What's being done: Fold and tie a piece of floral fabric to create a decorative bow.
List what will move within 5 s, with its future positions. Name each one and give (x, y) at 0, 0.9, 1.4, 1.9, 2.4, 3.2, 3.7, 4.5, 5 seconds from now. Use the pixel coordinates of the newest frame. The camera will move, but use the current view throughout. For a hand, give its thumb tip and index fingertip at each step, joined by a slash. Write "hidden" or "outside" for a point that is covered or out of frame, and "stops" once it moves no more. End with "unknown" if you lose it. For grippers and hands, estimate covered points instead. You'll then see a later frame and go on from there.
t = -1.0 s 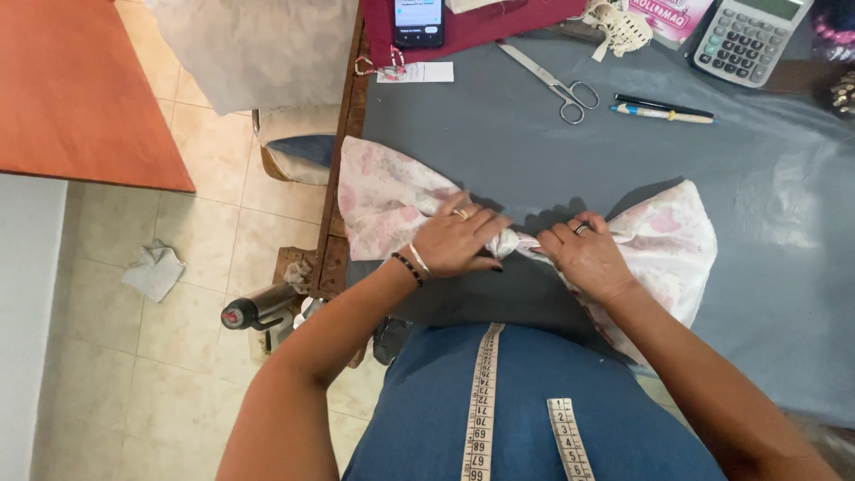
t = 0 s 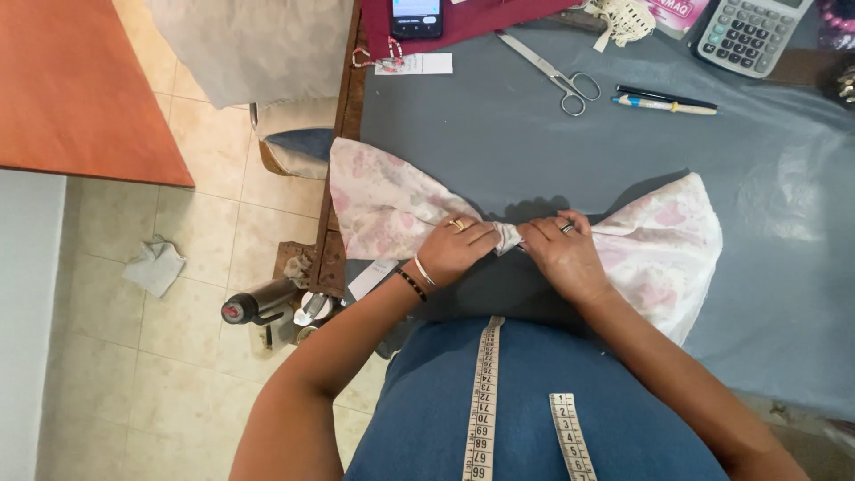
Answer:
pink floral fabric: (508, 238) (508, 240) (508, 226) (498, 219) (486, 207) (497, 234) (497, 266) (520, 306) (524, 320)
left hand: (498, 243)/(495, 235) (496, 243)/(504, 226) (496, 237)/(509, 203) (481, 230)/(491, 200) (505, 240)/(499, 232) (470, 242)/(480, 238) (483, 258)/(467, 231) (495, 264)/(493, 289) (531, 326)/(526, 298)
right hand: (521, 241)/(522, 231) (545, 265)/(546, 256) (551, 232)/(550, 228) (557, 236)/(550, 236) (517, 265)/(526, 237) (546, 209)/(540, 206) (548, 221)/(531, 226) (558, 222)/(547, 238) (546, 230)/(540, 241)

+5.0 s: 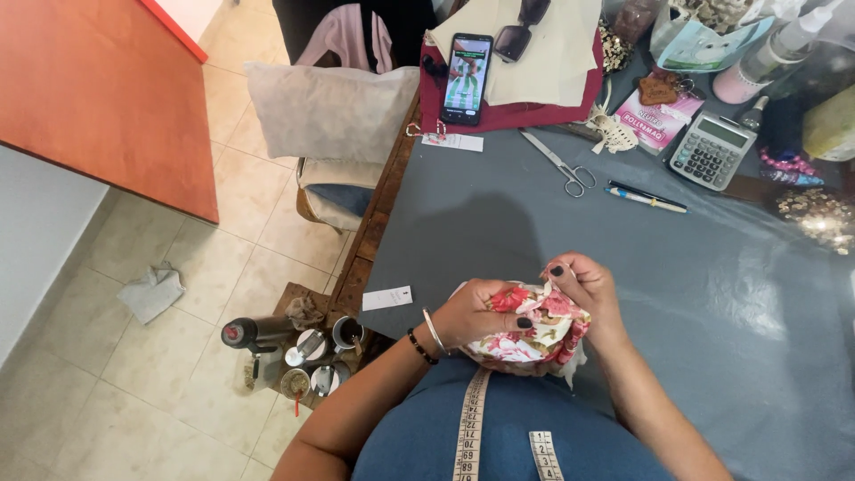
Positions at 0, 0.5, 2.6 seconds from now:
pink floral fabric: (528, 331) (537, 327) (562, 324)
left hand: (535, 328)/(533, 307) (532, 327)/(541, 296) (461, 269)/(453, 237)
right hand: (551, 262)/(545, 272) (570, 267)/(559, 270) (734, 365)/(743, 365)

